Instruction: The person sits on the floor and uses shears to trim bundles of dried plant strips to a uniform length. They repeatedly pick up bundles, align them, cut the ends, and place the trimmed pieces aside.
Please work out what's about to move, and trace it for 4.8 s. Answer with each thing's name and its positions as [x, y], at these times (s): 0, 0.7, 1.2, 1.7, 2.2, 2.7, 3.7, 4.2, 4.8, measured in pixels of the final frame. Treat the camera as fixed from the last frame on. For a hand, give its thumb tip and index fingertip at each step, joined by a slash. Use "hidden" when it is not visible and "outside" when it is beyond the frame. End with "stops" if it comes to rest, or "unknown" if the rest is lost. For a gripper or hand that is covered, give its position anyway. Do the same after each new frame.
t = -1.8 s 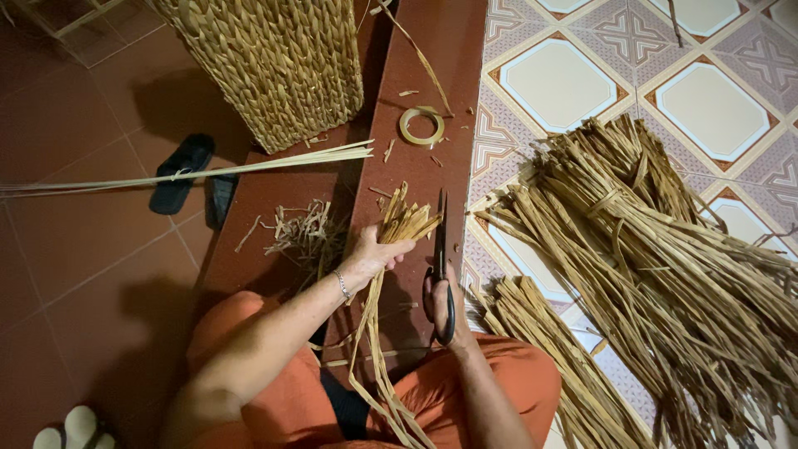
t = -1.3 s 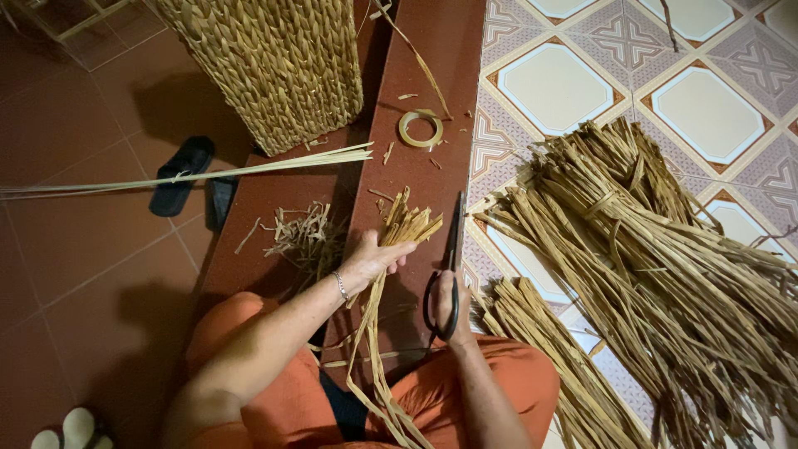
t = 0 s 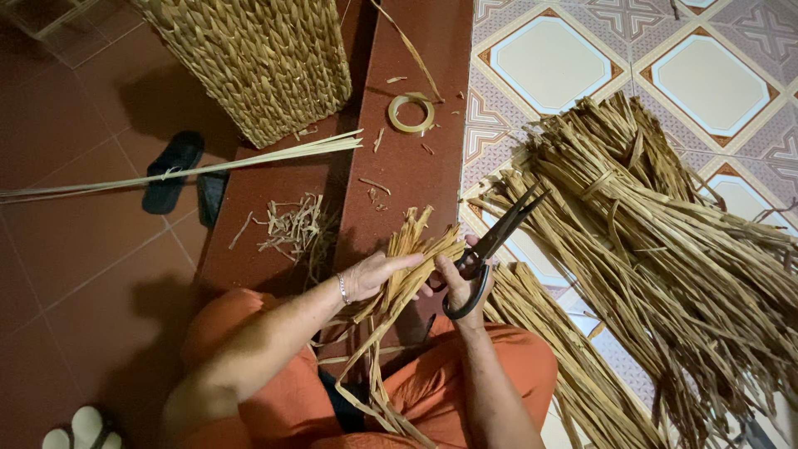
black shears: [480, 254] [487, 261] [487, 272] [471, 248] [461, 226] [469, 233] [421, 260] [424, 261] [439, 257]
thick bundle of dried plant strips: [397, 289] [395, 284] [392, 276] [398, 272] [385, 263] [374, 256] [367, 247] [370, 251] [375, 257]
left hand: [419, 256]/[432, 271] [429, 265]/[429, 259] [423, 258]/[416, 251] [409, 287]/[410, 212] [406, 266]/[412, 251] [406, 239]/[398, 240] [404, 233]/[399, 229] [406, 237]/[401, 231] [406, 243]/[408, 247]
right hand: [443, 258]/[467, 239] [456, 263]/[475, 247] [467, 271]/[475, 256] [429, 254]/[442, 251] [418, 242]/[439, 216] [446, 239]/[454, 220] [426, 267]/[408, 250] [428, 265]/[411, 257] [443, 270]/[431, 244]

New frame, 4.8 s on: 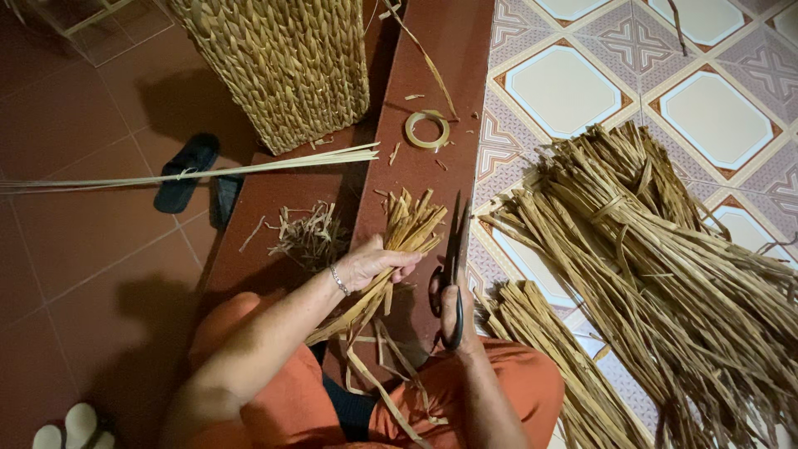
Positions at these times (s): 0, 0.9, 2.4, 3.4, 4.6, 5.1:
left hand: [418, 258]/[419, 262] [414, 246]/[412, 252] [412, 238]/[408, 251] [418, 243]/[419, 255] [418, 241]/[420, 233] [417, 252]/[403, 251]
right hand: [454, 286]/[442, 259] [447, 290]/[433, 265] [444, 296]/[428, 272] [445, 290]/[431, 270] [436, 296]/[441, 264] [447, 289]/[431, 272]

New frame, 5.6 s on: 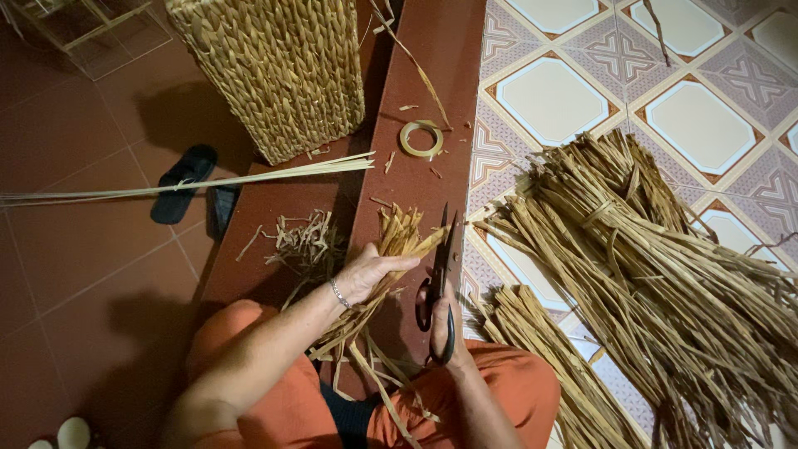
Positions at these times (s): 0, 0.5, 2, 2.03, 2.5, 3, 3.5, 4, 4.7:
black shears: [440, 284] [451, 279] [431, 307] stops
thick bundle of dried plant strips: [377, 281] [380, 282] [387, 288] [387, 292] [396, 230] [353, 184] [565, 296] [575, 326] [582, 323]
left hand: [414, 263]/[405, 256] [417, 264]/[408, 261] [430, 273]/[427, 252] [431, 271]/[428, 253] [448, 152]/[440, 155] [152, 21]/[181, 42] [444, 200]/[448, 207] [505, 242]/[494, 241] [499, 253]/[475, 239]
right hand: [446, 298]/[428, 269] [449, 285]/[433, 279] [400, 264]/[395, 209] [404, 267]/[399, 208] [359, 293]/[408, 174] [440, 260]/[438, 240] [709, 369]/[714, 384] [679, 395]/[667, 396] [547, 397]/[578, 374]

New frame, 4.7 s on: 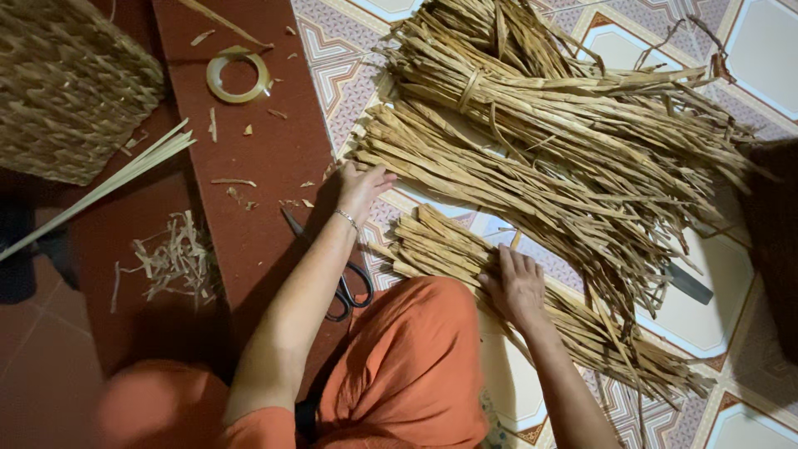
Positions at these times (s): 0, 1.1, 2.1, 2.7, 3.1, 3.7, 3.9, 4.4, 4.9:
black shears: [327, 264] [327, 264] [327, 264] [317, 242] [311, 232] [305, 239] [307, 238] [326, 232] [312, 236]
thin bundle of dried plant strips: [530, 297] [522, 240] [239, 219] outside [197, 222] [234, 220] [250, 224] stops
left hand: [385, 160]/[360, 153] [354, 216]/[357, 206] [23, 170]/[64, 165] outside [229, 189]/[233, 196] [268, 195]/[266, 193] [283, 202]/[282, 199] [288, 205]/[291, 207] [278, 199]/[287, 208]
right hand: [482, 277]/[502, 244] [496, 234]/[511, 234] [561, 271]/[560, 268] [342, 250]/[344, 237] [324, 249]/[342, 211] [327, 238]/[314, 225] [329, 242]/[318, 231] [341, 234]/[331, 238] [331, 240]/[321, 222]

